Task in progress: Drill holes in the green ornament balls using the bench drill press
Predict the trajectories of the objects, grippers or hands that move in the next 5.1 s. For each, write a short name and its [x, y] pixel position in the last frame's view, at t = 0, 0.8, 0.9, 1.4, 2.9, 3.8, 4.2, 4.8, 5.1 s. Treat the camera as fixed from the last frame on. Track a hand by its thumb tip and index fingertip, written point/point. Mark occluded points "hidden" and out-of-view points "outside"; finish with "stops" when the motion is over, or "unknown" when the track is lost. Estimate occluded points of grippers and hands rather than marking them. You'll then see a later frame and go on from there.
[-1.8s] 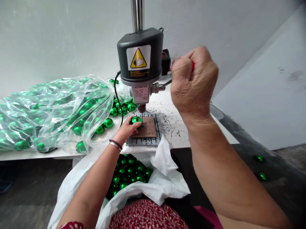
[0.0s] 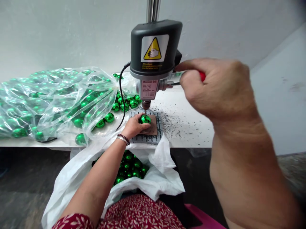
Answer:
green ornament ball: [109, 118] [109, 118] [109, 118] [109, 118] [126, 116] [144, 121] stops
drill press lever with red knob: [199, 76] [190, 100] [187, 102] [204, 60] [205, 57] [205, 56] [204, 66] [194, 93] [189, 102]
left hand: [149, 126]/[146, 115] [150, 126]/[146, 117] [149, 126]/[147, 118] [146, 130]/[144, 120] [126, 114]/[126, 109] [147, 125]/[145, 114] [148, 126]/[146, 118] stops
right hand: [189, 74]/[174, 75] [189, 91]/[178, 77] [185, 98]/[175, 85] [194, 48]/[179, 51] [194, 51]/[182, 58] [190, 52]/[184, 58] [196, 57]/[183, 63] [188, 85]/[179, 81] [183, 98]/[176, 90]

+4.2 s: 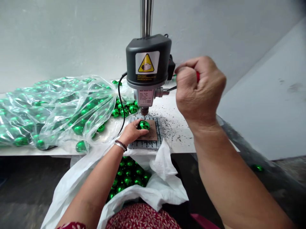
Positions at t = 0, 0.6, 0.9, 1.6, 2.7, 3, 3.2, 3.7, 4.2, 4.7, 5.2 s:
green ornament ball: [144, 126] [144, 126] [144, 126] [120, 166] hidden hidden hidden hidden hidden hidden hidden
green ornament ball: hidden hidden hidden hidden [114, 124] [128, 125] [133, 124] [141, 125] [144, 126] stops
drill press lever with red knob: [195, 76] [188, 101] [184, 109] [193, 63] [198, 57] [196, 58] [196, 57] [197, 56] [197, 58] [196, 74] [192, 94]
left hand: [148, 131]/[146, 123] [148, 131]/[146, 124] [148, 131]/[146, 124] [122, 146]/[123, 135] [112, 119]/[117, 118] [126, 122]/[128, 116] [136, 127]/[135, 120] [144, 129]/[141, 119] [148, 131]/[145, 119] [148, 132]/[145, 122] [148, 132]/[145, 122]
right hand: [187, 68]/[176, 74] [181, 94]/[173, 89] [178, 105]/[172, 98] [185, 48]/[175, 55] [187, 49]/[174, 57] [184, 51]/[177, 63] [185, 51]/[184, 62] [186, 47]/[188, 60] [184, 51]/[188, 60] [185, 66]/[183, 75] [183, 86]/[173, 85]

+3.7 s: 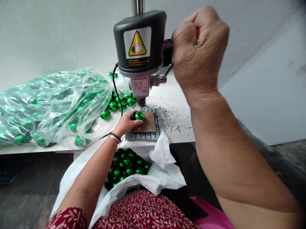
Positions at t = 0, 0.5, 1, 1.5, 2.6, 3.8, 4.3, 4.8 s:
green ornament ball: [139, 117] [142, 119] [143, 118] [143, 118] [143, 118] [109, 187] hidden hidden
drill press lever with red knob: [196, 33] [195, 35] [194, 54] [189, 78] [180, 103] [196, 58] [192, 63] [193, 63]
clear plastic bag of green balls: [54, 108] [54, 108] [54, 108] [54, 108] [54, 108] [54, 108] [46, 112] [38, 112]
left hand: [142, 122]/[139, 112] [146, 123]/[143, 111] [146, 124]/[143, 114] [146, 124]/[143, 114] [146, 125]/[144, 115] [100, 133]/[100, 126] [72, 130]/[61, 128] [69, 130]/[61, 122]
right hand: [182, 23]/[184, 38] [181, 27]/[184, 39] [181, 46]/[179, 58] [179, 70]/[169, 70] [173, 98]/[168, 91] [187, 53]/[171, 47] [177, 59]/[170, 53] [179, 57]/[171, 52]

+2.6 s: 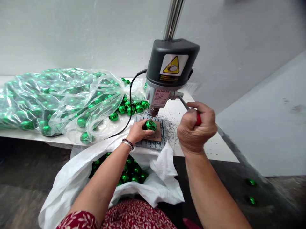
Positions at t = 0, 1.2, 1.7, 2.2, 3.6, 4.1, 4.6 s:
green ornament ball: [151, 126] [109, 189] hidden hidden hidden hidden hidden
green ornament ball: [113, 116] [113, 116] [113, 116] [113, 116] [146, 122] [149, 126] [151, 126]
drill press lever with red knob: [196, 118] [218, 83] [214, 88] [216, 88] [213, 89] [212, 92] [214, 94]
left hand: [153, 133]/[151, 122] [108, 132]/[109, 126] [82, 124]/[71, 120] [82, 124]/[76, 115] [150, 126]/[146, 120] [150, 132]/[149, 119] [155, 132]/[152, 122]
right hand: [190, 113]/[186, 106] [211, 78]/[196, 70] [203, 81]/[195, 74] [206, 81]/[196, 74] [206, 79]/[197, 77] [208, 81]/[197, 79] [204, 85]/[196, 81]

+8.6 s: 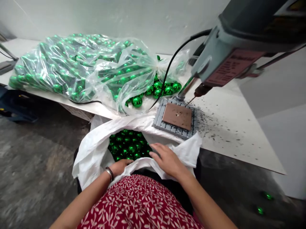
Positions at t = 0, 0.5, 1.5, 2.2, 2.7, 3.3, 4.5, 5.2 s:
green ornament ball: hidden hidden [136, 161] [137, 169] [135, 168] [136, 169] [139, 169] [127, 160]
left hand: [135, 167]/[136, 165] [137, 156]/[135, 144] [132, 153]/[141, 159] [134, 159]/[141, 169] [131, 160]/[137, 158] [131, 158]/[138, 158] [142, 177]/[139, 155] [123, 152]/[126, 147]
right hand: [152, 153]/[149, 147] [151, 173]/[147, 167] [142, 166]/[140, 154] [137, 176]/[137, 154] [134, 176]/[138, 153] [136, 178]/[138, 157] [138, 173]/[142, 155] [144, 166]/[142, 160]

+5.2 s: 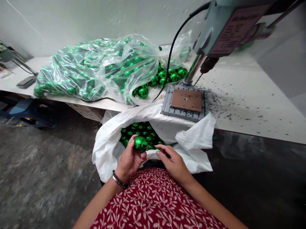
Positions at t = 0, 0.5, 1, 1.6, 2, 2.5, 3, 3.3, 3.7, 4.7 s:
green ornament ball: [143, 92] [143, 92] [145, 90] [154, 95] [168, 111] [179, 90] [184, 92] [187, 94] [188, 95] [189, 95]
right hand: [157, 151]/[155, 147] [158, 151]/[155, 149] [159, 147]/[154, 148] [166, 139]/[159, 140] [176, 116]/[174, 111] [201, 116]/[191, 117] [206, 124]/[195, 125] [206, 126]/[195, 127] [223, 119]/[211, 122] outside

